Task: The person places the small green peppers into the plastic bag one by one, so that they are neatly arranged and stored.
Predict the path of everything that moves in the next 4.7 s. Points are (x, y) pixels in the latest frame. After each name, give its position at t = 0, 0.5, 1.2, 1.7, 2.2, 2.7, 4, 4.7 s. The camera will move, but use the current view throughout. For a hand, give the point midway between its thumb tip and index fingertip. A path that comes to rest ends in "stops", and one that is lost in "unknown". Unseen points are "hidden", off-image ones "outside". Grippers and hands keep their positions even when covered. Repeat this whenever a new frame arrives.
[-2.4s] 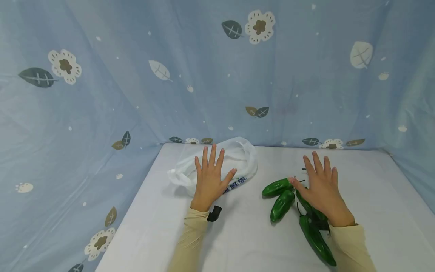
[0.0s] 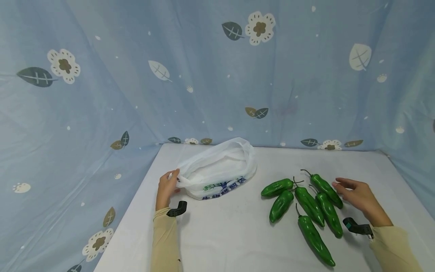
small green pepper: (326, 190) (326, 191) (327, 193) (328, 192) (327, 189) (319, 183) (294, 170) (272, 164)
right hand: (338, 182) (334, 187) (333, 189) (334, 189) (334, 185) (325, 180) (300, 165) (278, 159)

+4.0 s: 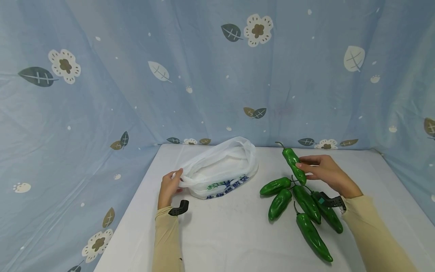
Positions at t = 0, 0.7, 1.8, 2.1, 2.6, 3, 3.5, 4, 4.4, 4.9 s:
small green pepper: (294, 165) (274, 160) (251, 158) (242, 157) (229, 158) (222, 160) (217, 161) (212, 162) (208, 164) (203, 169)
right hand: (298, 163) (276, 157) (253, 155) (245, 154) (230, 156) (222, 157) (218, 158) (212, 160) (208, 163) (202, 168)

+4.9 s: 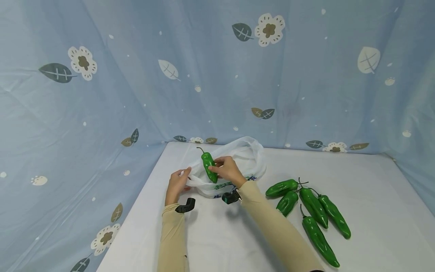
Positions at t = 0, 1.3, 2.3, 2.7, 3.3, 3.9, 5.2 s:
small green pepper: (209, 167) (208, 173) stops
right hand: (209, 166) (207, 173) (207, 175) (207, 175) (211, 168) (213, 161) (266, 157)

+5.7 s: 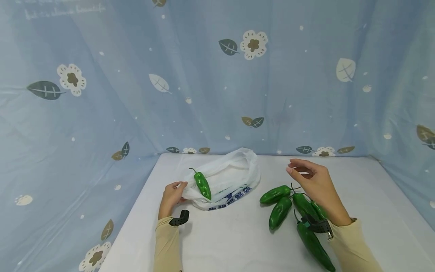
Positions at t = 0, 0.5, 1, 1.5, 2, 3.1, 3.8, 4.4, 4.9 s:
small green pepper: (321, 214) (321, 214) (321, 214) (321, 214) (321, 214) (327, 222) (325, 222) (326, 217) (324, 211)
right hand: (289, 166) (316, 172) (331, 183) (337, 195) (334, 204) (329, 215) (330, 217) (333, 213) (331, 207)

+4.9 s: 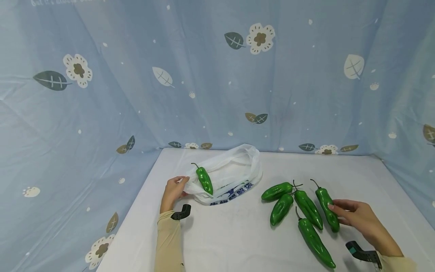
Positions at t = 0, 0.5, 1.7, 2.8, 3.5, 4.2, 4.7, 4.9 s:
small green pepper: (328, 209) (322, 200) (297, 177) (276, 167) (260, 164) (248, 164) (239, 164) (237, 164)
right hand: (333, 205) (327, 195) (300, 175) (279, 164) (262, 160) (250, 160) (240, 161) (237, 161)

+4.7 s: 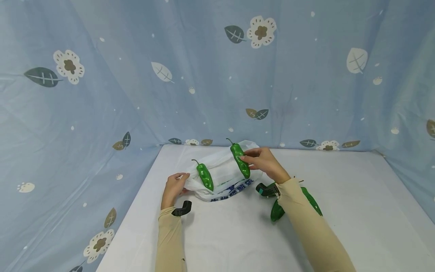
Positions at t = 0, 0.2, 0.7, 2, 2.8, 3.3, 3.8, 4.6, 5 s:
small green pepper: (240, 160) (237, 160) (230, 163) (220, 169) (217, 173) (216, 174) stops
right hand: (241, 157) (238, 158) (230, 160) (220, 165) (217, 170) stops

